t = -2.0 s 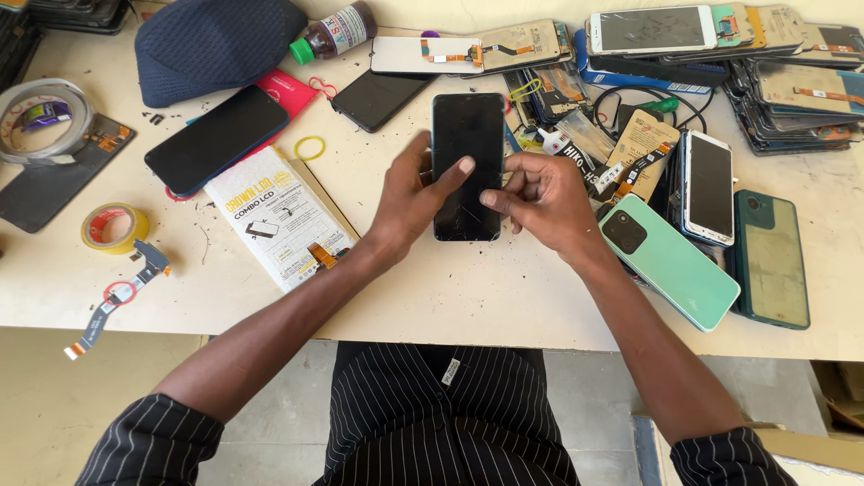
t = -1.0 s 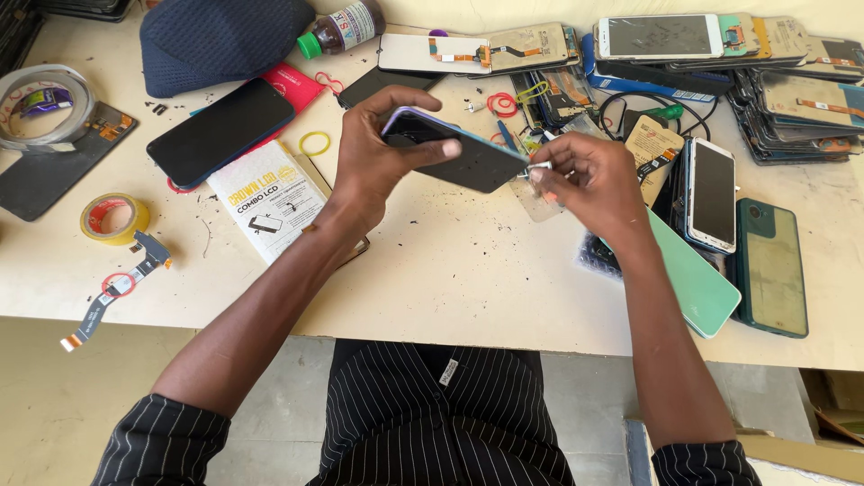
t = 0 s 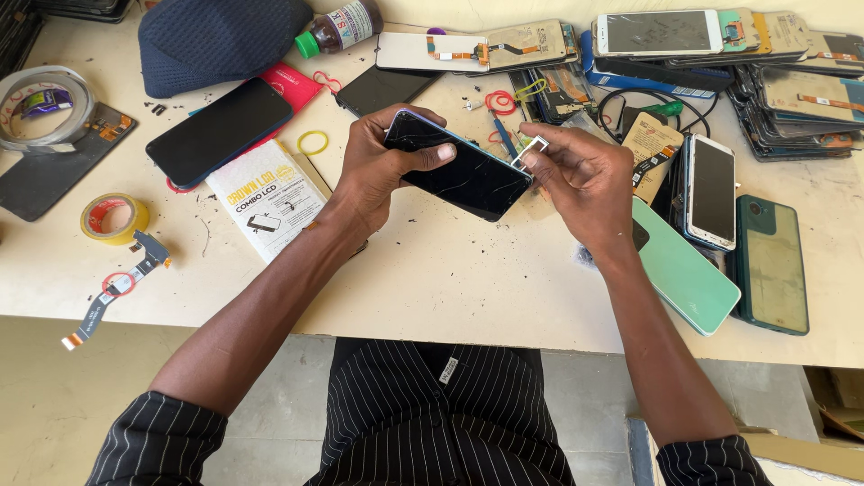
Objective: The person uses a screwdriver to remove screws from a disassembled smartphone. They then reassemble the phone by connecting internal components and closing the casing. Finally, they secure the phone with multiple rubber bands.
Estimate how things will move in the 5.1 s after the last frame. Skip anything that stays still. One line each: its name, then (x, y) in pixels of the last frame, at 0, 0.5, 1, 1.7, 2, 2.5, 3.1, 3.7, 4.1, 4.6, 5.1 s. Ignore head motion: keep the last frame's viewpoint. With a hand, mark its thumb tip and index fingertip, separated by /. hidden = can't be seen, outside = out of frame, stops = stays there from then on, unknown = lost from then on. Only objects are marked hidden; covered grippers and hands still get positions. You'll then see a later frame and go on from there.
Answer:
small SIM card tray: (531, 153) (522, 158) (526, 153) (520, 167) (521, 168) (520, 167) (519, 167) (520, 169) (512, 165) (506, 165) hidden
right hand: (524, 161)/(525, 127) (520, 160)/(531, 146) (534, 151)/(534, 144) (520, 169)/(510, 156) (519, 169)/(512, 157) (519, 170)/(511, 158) (519, 170)/(511, 158) (514, 174)/(522, 159) (507, 187)/(508, 150) (502, 183)/(506, 158) (501, 181)/(503, 156)

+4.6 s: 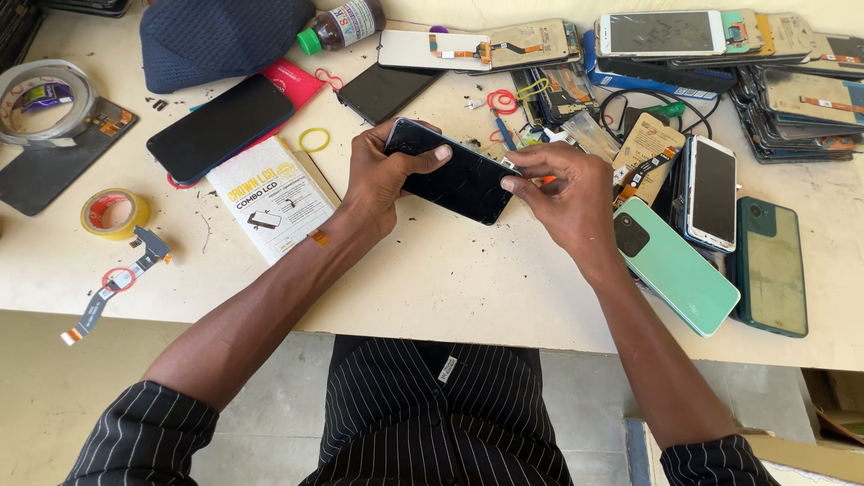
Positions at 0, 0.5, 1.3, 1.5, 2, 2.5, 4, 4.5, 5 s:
black smartphone with cracked screen: (452, 171) (457, 167) (459, 223) (451, 219) (453, 193) (455, 182) (455, 192) (459, 218) (450, 190)
yellow rubber band: (313, 139) (313, 139) (313, 139) (313, 147) (494, 105) (505, 167) (484, 140) (489, 168) (443, 130)
left hand: (447, 158)/(437, 139) (447, 144)/(435, 136) (478, 171)/(498, 186) (464, 158)/(487, 178) (463, 151)/(491, 166) (456, 126)/(508, 148) (481, 144)/(506, 157) (461, 140)/(514, 157) (406, 127)/(458, 105)
right hand: (506, 182)/(511, 156) (505, 180)/(507, 154) (334, 163)/(318, 143) (329, 151)/(331, 144) (504, 103)/(492, 90) (517, 167)/(505, 170) (547, 162)/(546, 148) (526, 182)/(518, 164) (500, 206)/(493, 166)

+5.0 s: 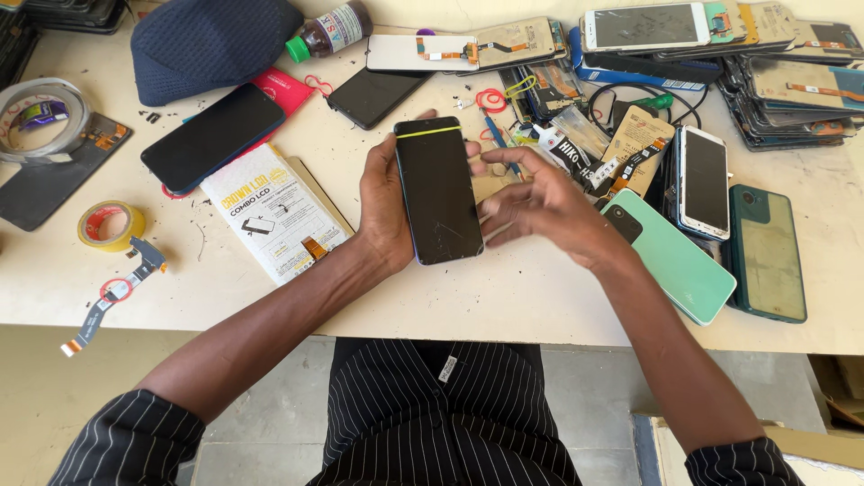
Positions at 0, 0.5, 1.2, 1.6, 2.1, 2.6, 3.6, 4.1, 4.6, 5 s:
black smartphone with cracked screen: (439, 190) (465, 180) (463, 243) (442, 225) (434, 220) (430, 218) (432, 207) (452, 224) (441, 247) (442, 221)
yellow rubber band: (428, 131) (437, 134) (437, 294) (433, 282) (430, 277) (429, 273) (433, 265) (422, 283) (410, 286) (420, 278)
red rubber band: (490, 100) (490, 100) (490, 100) (490, 100) (485, 95) (479, 101) (479, 166) (519, 167) (467, 179) (457, 163)
left hand: (391, 130)/(443, 106) (395, 129)/(471, 130) (464, 177)/(512, 197) (452, 164)/(486, 176) (445, 160)/(475, 173) (442, 161)/(469, 169) (448, 172)/(473, 160) (481, 199)/(490, 162) (495, 214)/(497, 212) (464, 164)/(486, 176)
right hand: (488, 204)/(481, 165) (512, 199)/(499, 180) (543, 120)/(536, 104) (497, 111)/(499, 112) (489, 112)/(490, 105) (491, 113)/(503, 112) (491, 172)/(488, 148) (571, 122)/(547, 128) (491, 197)/(474, 190) (494, 175)/(500, 158)

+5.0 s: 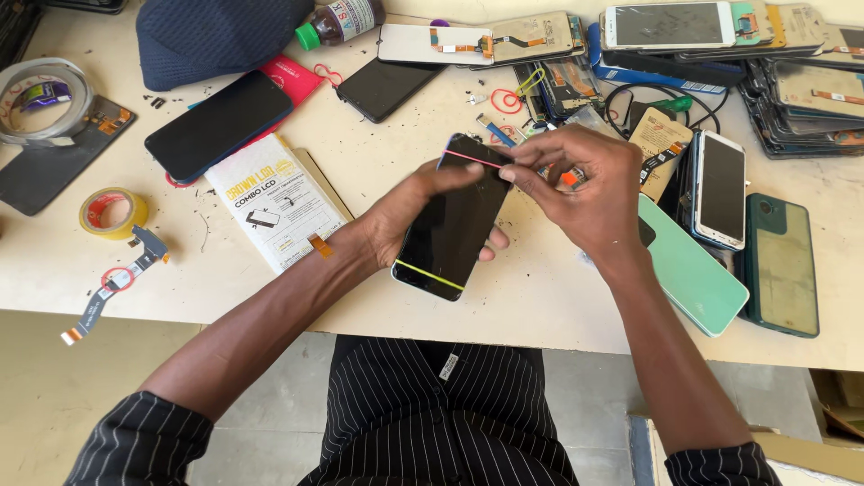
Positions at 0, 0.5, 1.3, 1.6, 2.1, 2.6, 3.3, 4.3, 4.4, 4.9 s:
black smartphone with cracked screen: (454, 217) (451, 219) (453, 220) (455, 220) (452, 211) (437, 186) (482, 217) (463, 172) (445, 155) (506, 297)
yellow rubber band: (429, 275) (428, 277) (443, 274) (452, 272) (451, 264) (450, 243) (445, 275) (440, 239) (422, 216) (427, 310)
red rubber band: (474, 159) (474, 170) (469, 160) (462, 162) (452, 152) (421, 124) (516, 176) (490, 117) (466, 88) (584, 297)
red rubber band: (506, 100) (506, 100) (506, 100) (506, 100) (511, 83) (481, 136) (537, 148) (477, 163) (458, 134) (528, 276)
left hand: (479, 160)/(501, 173) (447, 147)/(512, 151) (469, 175)/(509, 188) (462, 184)/(490, 175) (457, 178)/(481, 170) (450, 151)/(474, 141) (505, 222)/(506, 159) (477, 185)/(472, 132) (463, 130)/(475, 138) (539, 296)/(525, 323)
right hand: (509, 173)/(517, 155) (511, 185)/(510, 159) (548, 128)/(539, 115) (526, 90)/(516, 90) (536, 62)/(533, 62) (495, 143)/(495, 140) (577, 135)/(522, 125) (541, 195)/(531, 215) (555, 191)/(549, 212) (533, 171)/(527, 198)

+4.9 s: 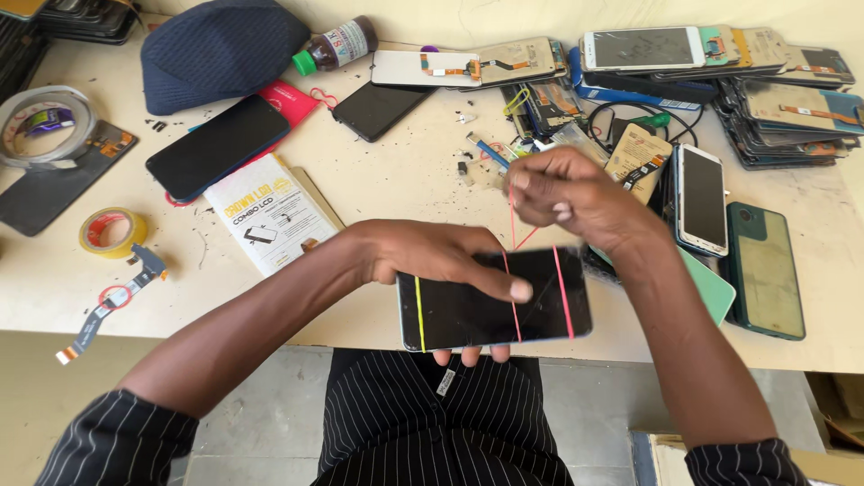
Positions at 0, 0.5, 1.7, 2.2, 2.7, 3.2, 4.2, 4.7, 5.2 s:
black smartphone with cracked screen: (494, 298) (450, 241) (448, 203) (476, 203) (451, 210) (439, 197) (449, 207) (447, 209) (475, 233)
yellow rubber band: (420, 313) (397, 265) (416, 252) (427, 188) (446, 163) (444, 143) (465, 144) (466, 150) (516, 197)
red rubber band: (563, 292) (505, 214) (480, 156) (527, 217) (453, 248) (437, 249) (426, 263) (424, 266) (435, 280)
red rubber band: (513, 277) (477, 231) (459, 191) (494, 205) (450, 216) (440, 211) (441, 222) (439, 226) (471, 258)
yellow rubber band: (517, 101) (517, 101) (517, 101) (517, 101) (503, 102) (492, 102) (510, 190) (522, 183) (526, 188)
left hand: (524, 295)/(514, 325) (476, 177)/(473, 256) (428, 164)/(481, 185) (451, 201)/(450, 162) (456, 190)/(462, 177) (450, 162)/(471, 175) (436, 158)/(474, 183) (451, 175)/(464, 192) (498, 246)/(509, 193)
right hand: (517, 183)/(513, 209) (527, 272)/(513, 264) (490, 219)/(492, 208) (502, 182)/(505, 162) (526, 112)/(517, 115) (504, 100)/(499, 97) (552, 174)/(539, 184) (568, 153)/(534, 159) (561, 185)/(515, 169)

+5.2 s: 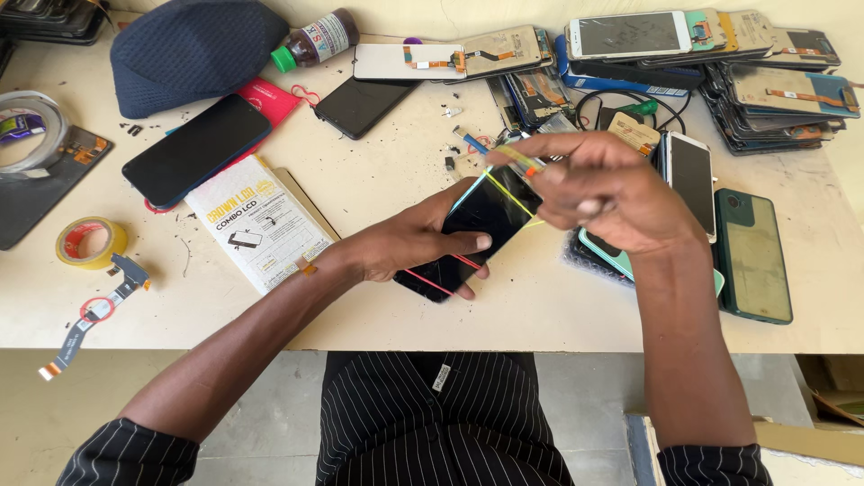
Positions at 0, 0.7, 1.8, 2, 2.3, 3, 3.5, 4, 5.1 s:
black smartphone with cracked screen: (468, 232) (408, 180) (455, 185) (441, 185) (438, 188) (452, 197) (456, 206) (473, 212) (470, 257)
yellow rubber band: (510, 194) (422, 115) (452, 132) (438, 131) (438, 134) (453, 145) (460, 151) (483, 148) (485, 187)
red rubber band: (428, 282) (395, 238) (456, 239) (444, 238) (437, 241) (449, 251) (451, 260) (461, 277) (451, 331)
red rubber band: (464, 261) (402, 193) (455, 203) (442, 201) (438, 206) (451, 215) (454, 223) (467, 235) (463, 282)
yellow rubber band: (520, 189) (424, 154) (454, 166) (440, 165) (437, 169) (452, 178) (457, 185) (476, 188) (474, 229)
left hand: (492, 247)/(502, 190) (401, 133)/(439, 152) (406, 131)/(461, 147) (390, 127)/(454, 141) (388, 124)/(450, 149) (412, 143)/(464, 157) (421, 143)/(465, 165) (431, 146)/(475, 162) (422, 188)/(502, 201)
right hand: (556, 183)/(508, 166) (546, 171)/(545, 155) (510, 135)/(466, 148) (539, 116)/(511, 168) (563, 135)/(541, 223) (524, 128)/(502, 156) (510, 138)/(483, 172) (538, 141)/(518, 178) (543, 175)/(488, 171)

